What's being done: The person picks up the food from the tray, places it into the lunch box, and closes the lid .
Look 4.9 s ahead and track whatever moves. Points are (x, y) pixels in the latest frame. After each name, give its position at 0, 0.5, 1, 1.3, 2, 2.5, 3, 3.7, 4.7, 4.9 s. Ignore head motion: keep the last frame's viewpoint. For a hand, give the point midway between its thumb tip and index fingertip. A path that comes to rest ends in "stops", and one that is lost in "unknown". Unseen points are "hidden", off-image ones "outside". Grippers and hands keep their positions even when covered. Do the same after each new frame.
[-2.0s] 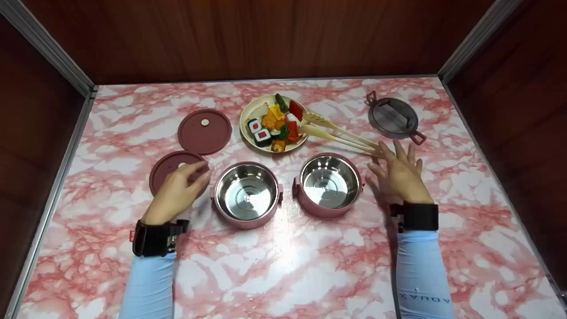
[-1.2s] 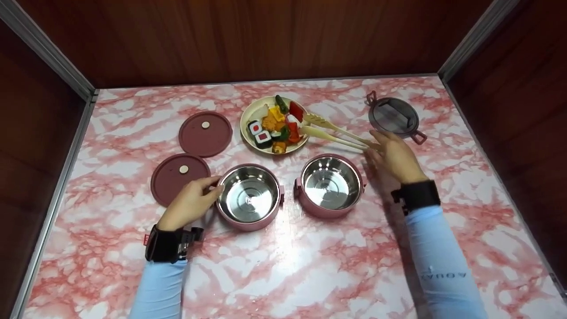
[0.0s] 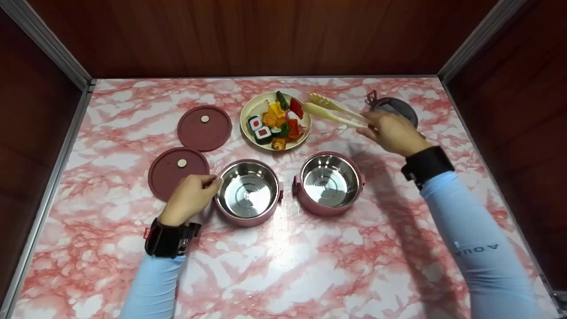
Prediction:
pale yellow tongs: (343, 115) (313, 118) (284, 127) (278, 130) (276, 131) (275, 130) (293, 117) (306, 139) (276, 184) (271, 187)
sushi roll with red center: (255, 123) (255, 123) (255, 123) (255, 123) (255, 124) (257, 123) (274, 110) (281, 116) (242, 178) (237, 181)
left hand: (226, 176) (227, 186) (225, 188) (227, 186) (226, 185) (226, 186) (226, 187) (227, 186) (217, 189) (216, 188)
right hand: (362, 124) (335, 129) (304, 137) (300, 138) (303, 131) (302, 135) (316, 129) (328, 150) (299, 187) (294, 192)

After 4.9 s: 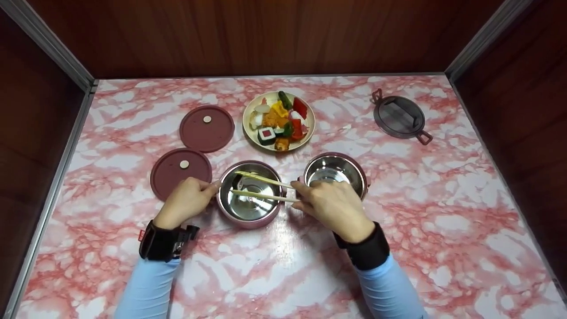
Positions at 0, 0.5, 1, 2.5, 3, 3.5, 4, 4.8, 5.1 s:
pale yellow tongs: (274, 189) (271, 191) (276, 190) (330, 140) (349, 139) (352, 144) (342, 139) (294, 108) (292, 108)
right hand: (298, 194) (295, 197) (303, 197) (361, 159) (374, 157) (377, 160) (369, 154) (322, 114) (319, 113)

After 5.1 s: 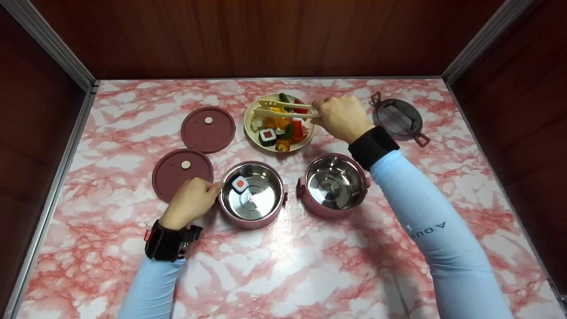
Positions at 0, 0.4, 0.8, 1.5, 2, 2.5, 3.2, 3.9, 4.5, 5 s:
pale yellow tongs: (293, 110) (300, 110) (307, 108) (314, 150) (295, 178) (287, 195) (287, 202) (277, 193) (282, 196) (310, 157)
pale dumpling: (263, 108) (263, 109) (265, 104) (261, 129) (244, 171) (240, 197) (241, 207) (235, 203) stops
right hand: (320, 115) (326, 116) (335, 119) (345, 163) (331, 186) (320, 199) (323, 208) (307, 198) (313, 203) (342, 173)

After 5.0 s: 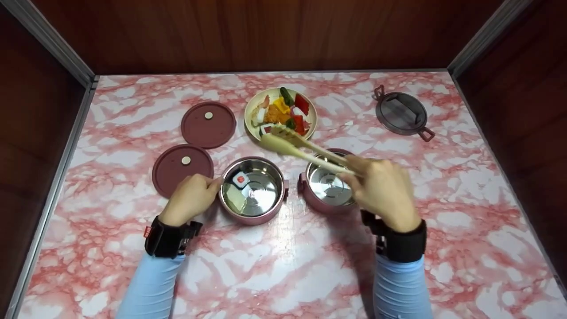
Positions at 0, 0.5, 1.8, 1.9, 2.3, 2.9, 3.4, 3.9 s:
pale yellow tongs: (311, 152) (339, 138) (316, 115) (312, 114) (302, 110) (301, 109) (293, 108) (290, 103)
right hand: (343, 169) (372, 154) (345, 128) (343, 122) (329, 119) (328, 118) (319, 110) (311, 100)

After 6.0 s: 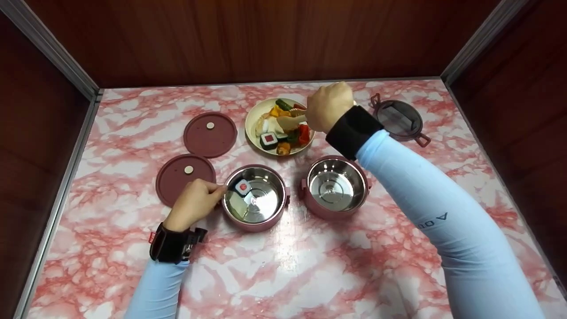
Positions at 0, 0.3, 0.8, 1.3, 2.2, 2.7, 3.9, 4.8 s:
pale yellow tongs: (300, 116) (304, 119) (313, 124) (320, 131) (294, 178) (292, 180) (280, 187) (286, 187)
fried chicken drumstick: (289, 121) (289, 121) (290, 122) (291, 123) (255, 183) (257, 186) (264, 185) (264, 191)
right hand: (324, 113) (327, 116) (344, 130) (355, 144) (331, 172) (330, 178) (307, 193) (315, 186)

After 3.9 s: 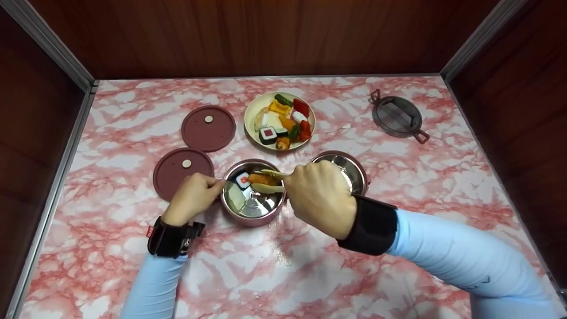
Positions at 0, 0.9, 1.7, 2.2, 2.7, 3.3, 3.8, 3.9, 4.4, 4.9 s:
pale yellow tongs: (281, 182) (287, 181) (307, 155) (344, 133) (371, 129) (364, 134) (356, 136) (352, 135) (318, 122) (297, 115)
right hand: (308, 187) (316, 181) (344, 160) (383, 151) (403, 146) (395, 149) (389, 149) (384, 148) (348, 118) (327, 107)

